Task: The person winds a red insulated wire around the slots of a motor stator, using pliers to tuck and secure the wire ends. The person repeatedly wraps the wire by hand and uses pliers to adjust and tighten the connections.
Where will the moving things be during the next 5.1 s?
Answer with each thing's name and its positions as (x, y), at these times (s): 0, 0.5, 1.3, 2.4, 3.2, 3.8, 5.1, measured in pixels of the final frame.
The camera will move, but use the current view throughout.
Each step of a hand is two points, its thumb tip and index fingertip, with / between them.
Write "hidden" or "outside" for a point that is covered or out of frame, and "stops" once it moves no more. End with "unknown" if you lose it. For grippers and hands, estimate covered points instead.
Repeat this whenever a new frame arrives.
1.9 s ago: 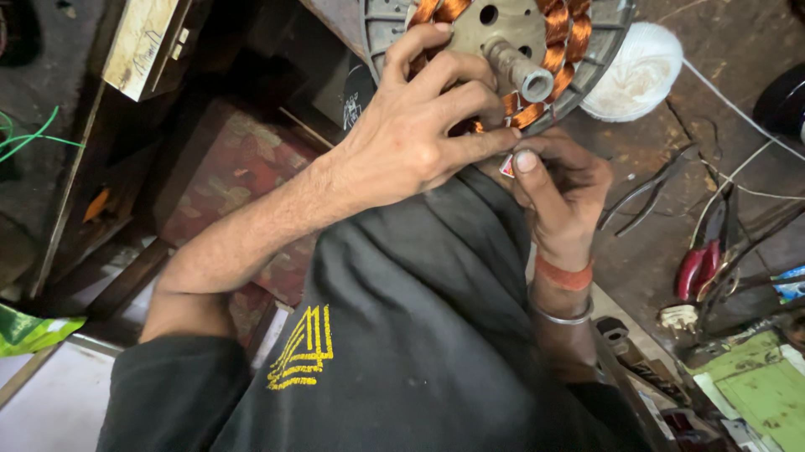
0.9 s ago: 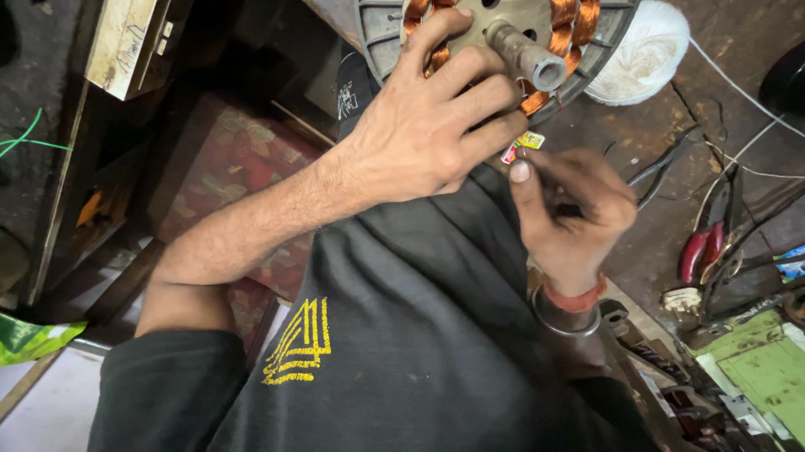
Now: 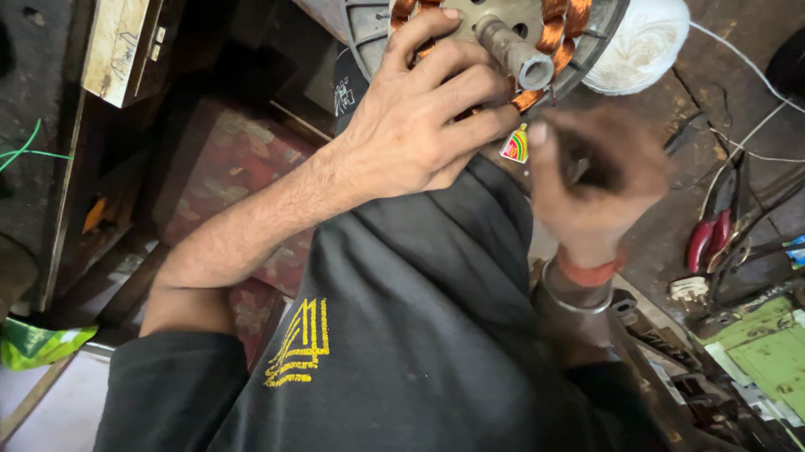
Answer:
thin red wire: (528, 118) (529, 109) (530, 112) (515, 128) (528, 115) (503, 135) (509, 133)
right hand: (538, 128)/(554, 122) (538, 123)/(555, 110) (539, 124)/(554, 116) (523, 141)/(531, 133) (528, 132)/(539, 124) (495, 156)/(508, 140) (505, 154)/(513, 146)

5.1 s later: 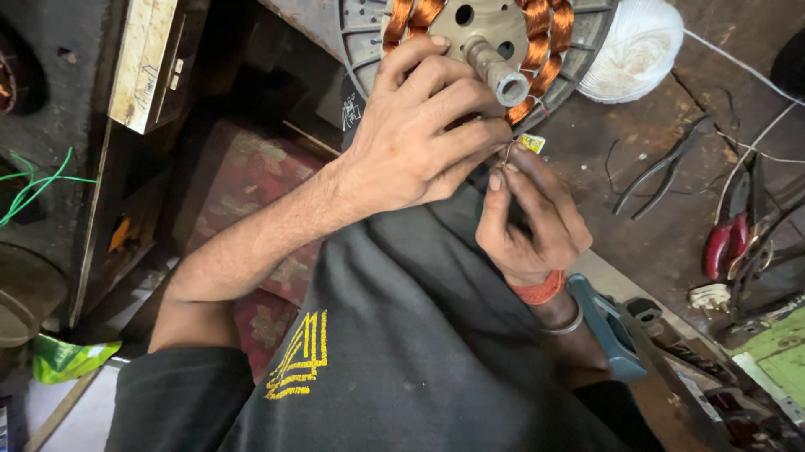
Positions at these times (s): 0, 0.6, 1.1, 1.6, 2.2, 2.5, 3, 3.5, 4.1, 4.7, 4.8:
thin red wire: (508, 151) (508, 152) (508, 148) (508, 151) (505, 153) (508, 152) (502, 148) (509, 128) (514, 129) (500, 141) (516, 125)
right hand: (506, 170)/(513, 163) (502, 171)/(511, 161) (504, 168)/(513, 161) (505, 170)/(511, 162) (506, 167)/(509, 161) (506, 172)/(512, 164) (501, 164)/(513, 155) (510, 140)/(517, 123) (530, 145)/(540, 130) (503, 155)/(510, 136) (524, 138)/(536, 121)

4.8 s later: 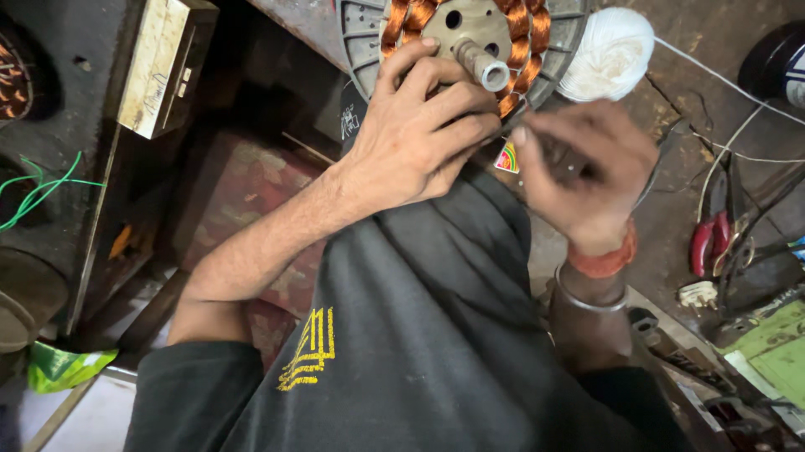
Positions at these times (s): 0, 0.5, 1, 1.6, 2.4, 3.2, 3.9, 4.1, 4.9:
thin red wire: (508, 127) (496, 145) (511, 122) (510, 122) (497, 144) (497, 144) (502, 140) (500, 141) (506, 115)
right hand: (515, 140)/(526, 123) (500, 160)/(503, 142) (516, 136)/(526, 131) (516, 139)/(525, 124) (494, 164)/(503, 158) (496, 160)/(501, 150) (492, 168)/(507, 156) (495, 158)/(507, 148) (512, 127)/(521, 114)

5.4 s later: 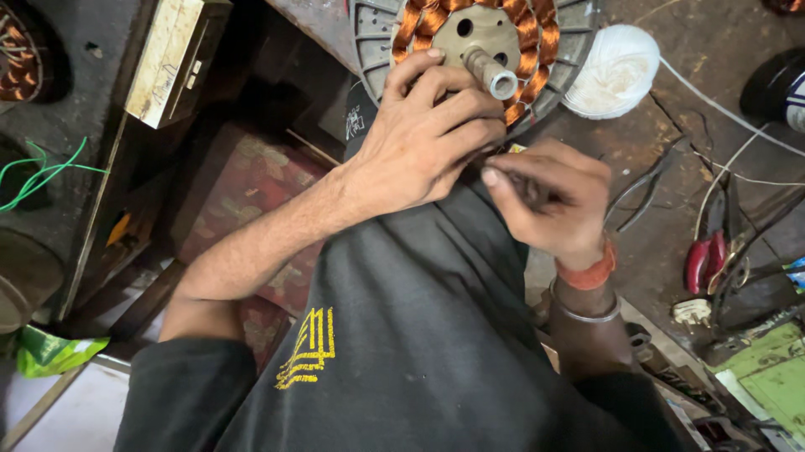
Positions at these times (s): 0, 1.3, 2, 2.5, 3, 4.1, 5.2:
dark metal pliers: (652, 173) (652, 173) (652, 173) (652, 173) (652, 173) (652, 173) (572, 222)
thin red wire: (496, 151) (496, 153) (499, 157) (501, 155) (496, 157) (516, 129) (520, 136)
left hand: (472, 147)/(492, 131) (471, 153)/(491, 135) (475, 156)/(490, 143) (477, 158)/(488, 142) (473, 156)/(486, 144) (468, 154)/(491, 138) (491, 148)/(511, 126)
right hand: (497, 163)/(504, 149) (484, 170)/(492, 156) (497, 172)/(504, 167) (497, 173)/(504, 167) (500, 169)/(502, 166) (524, 139)/(534, 129) (535, 267)/(537, 245)

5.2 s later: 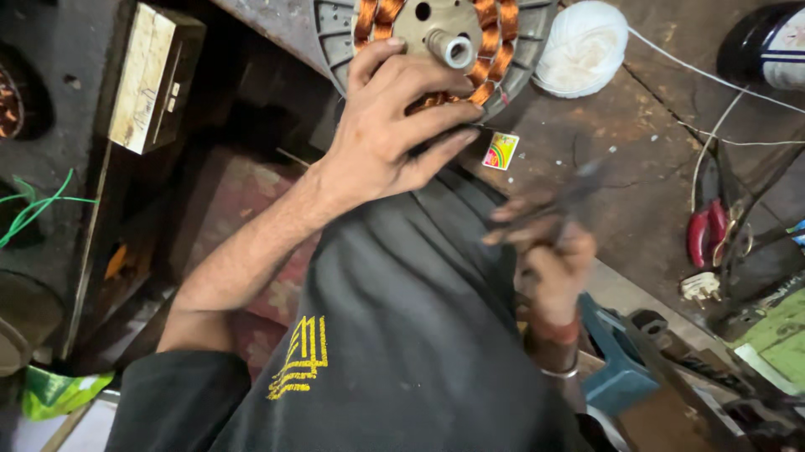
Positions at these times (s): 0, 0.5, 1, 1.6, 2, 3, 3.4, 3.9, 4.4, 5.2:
dark metal pliers: (560, 203) (481, 171) (486, 167) (485, 160) (547, 172) (551, 262) (551, 262) (692, 140) (703, 225) (703, 225)
thin red wire: (484, 121) (476, 121) (481, 118) (476, 109) (470, 118) (516, 136) (532, 142) hidden hidden hidden
left hand: (459, 136)/(473, 111) (454, 132)/(466, 112) (453, 140)/(465, 122) (448, 140)/(461, 119) (449, 138)/(458, 118) (417, 161)/(410, 141) (398, 188)/(387, 185) (253, 329)/(235, 302) (182, 384)/(165, 357) (238, 431)/(222, 377)
right hand: (529, 254)/(527, 232) (486, 242)/(452, 191) (486, 223)/(458, 179) (484, 201)/(466, 194) (512, 200)/(508, 179) (475, 170)/(488, 165) (578, 175)/(585, 163) (597, 158)/(628, 149) (761, 354)/(756, 330) outside

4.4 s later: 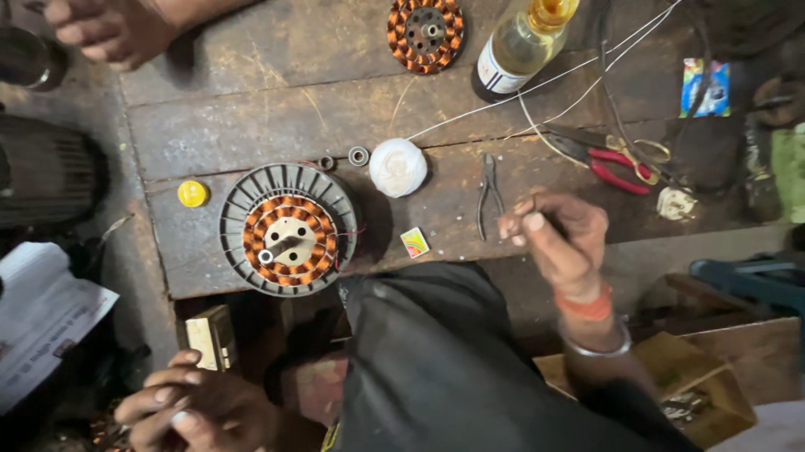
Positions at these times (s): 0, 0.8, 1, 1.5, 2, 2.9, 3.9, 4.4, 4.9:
left hand: (187, 412)/(180, 406) (219, 427)/(214, 415) (225, 426)/(218, 413) (249, 420)/(240, 403) (383, 291)/(362, 245) (388, 254)/(379, 249) (375, 219)/(353, 226) unknown
right hand: (534, 220)/(523, 211) (632, 426)/(608, 409) (600, 443)/(582, 413) outside/(574, 423) (410, 241)/(393, 241) (418, 247)/(401, 248) unknown

